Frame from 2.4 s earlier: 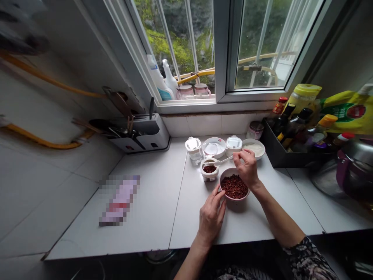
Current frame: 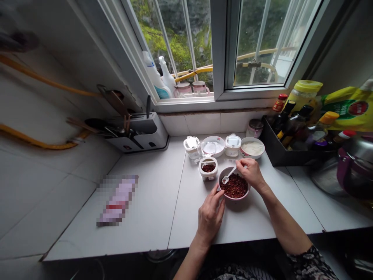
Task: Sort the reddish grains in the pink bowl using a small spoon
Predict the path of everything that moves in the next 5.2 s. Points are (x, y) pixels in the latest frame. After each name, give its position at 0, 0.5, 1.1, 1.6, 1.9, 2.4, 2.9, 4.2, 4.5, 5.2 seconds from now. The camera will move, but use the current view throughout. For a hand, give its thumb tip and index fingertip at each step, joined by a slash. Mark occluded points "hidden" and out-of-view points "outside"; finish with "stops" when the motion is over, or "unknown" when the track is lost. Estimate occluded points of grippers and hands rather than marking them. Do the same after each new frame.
right hand: (236, 161)/(240, 171) (234, 161)/(238, 171) (232, 163)/(236, 172) (231, 165)/(236, 174) (232, 165)/(237, 174) (232, 165)/(239, 174) (231, 167)/(238, 176) (239, 158)/(241, 168) (233, 166)/(238, 175) (239, 159)/(242, 170)

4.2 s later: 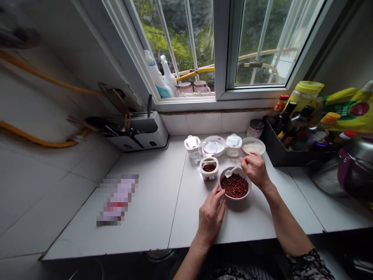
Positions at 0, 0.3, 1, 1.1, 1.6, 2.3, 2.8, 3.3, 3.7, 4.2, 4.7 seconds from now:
small white plastic spoon: (233, 170) (231, 177) (233, 172) (233, 172) (226, 159) (230, 168) (231, 174) stops
right hand: (240, 158)/(242, 168) (234, 166)/(239, 175) (240, 159)/(243, 170) (239, 159)/(242, 169) (235, 148)/(236, 160) (236, 157)/(240, 166) (236, 162)/(240, 172) stops

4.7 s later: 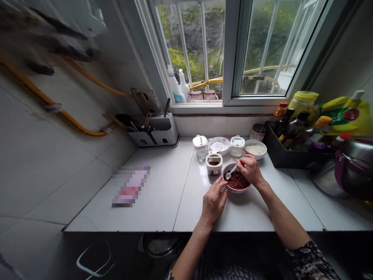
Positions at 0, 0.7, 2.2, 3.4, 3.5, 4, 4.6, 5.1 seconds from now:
small white plastic spoon: (232, 171) (232, 173) (232, 170) (222, 155) (227, 155) (230, 171) (233, 168) (230, 155)
right hand: (236, 160)/(239, 169) (235, 161)/(238, 170) (237, 159)/(240, 168) (229, 152)/(228, 160) (236, 150)/(235, 158) (233, 161)/(235, 169) (238, 157)/(241, 166) (239, 148)/(238, 159)

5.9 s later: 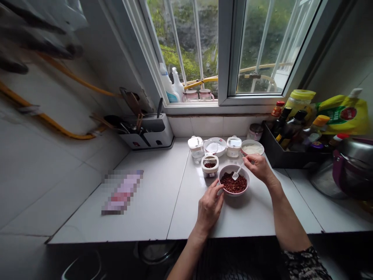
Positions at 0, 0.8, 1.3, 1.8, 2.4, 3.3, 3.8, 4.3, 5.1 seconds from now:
small white plastic spoon: (238, 170) (232, 177) (233, 174) (229, 176) (231, 173) (227, 154) (234, 165) (229, 172) (232, 163)
right hand: (242, 159)/(248, 168) (234, 163)/(242, 172) (236, 160)/(246, 170) (232, 162)/(239, 173) (235, 160)/(243, 169) (235, 146)/(234, 157) (241, 153)/(242, 163) (232, 160)/(236, 170) (238, 152)/(240, 164)

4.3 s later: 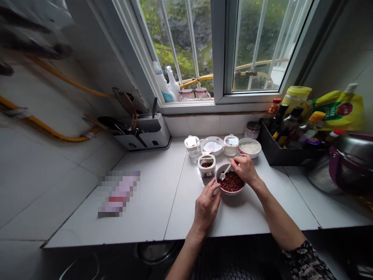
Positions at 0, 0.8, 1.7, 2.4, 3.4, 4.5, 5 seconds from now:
small white plastic spoon: (226, 171) (228, 162) (232, 168) (226, 173) (228, 170) (229, 158) (236, 164)
right hand: (229, 159)/(232, 168) (234, 151)/(237, 162) (236, 156)/(240, 165) (229, 161)/(234, 170) (233, 157)/(238, 168) (236, 152)/(235, 159) (244, 159)/(243, 167)

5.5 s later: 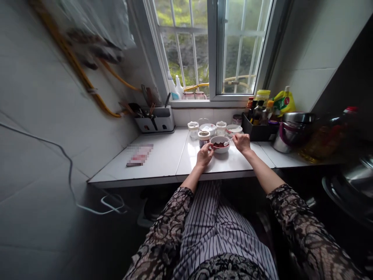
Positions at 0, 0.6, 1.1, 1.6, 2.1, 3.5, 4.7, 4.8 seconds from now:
small white plastic spoon: (229, 141) (223, 138) (218, 142) stops
right hand: (233, 136)/(233, 140) (226, 133)/(228, 139) (220, 135)/(223, 140) stops

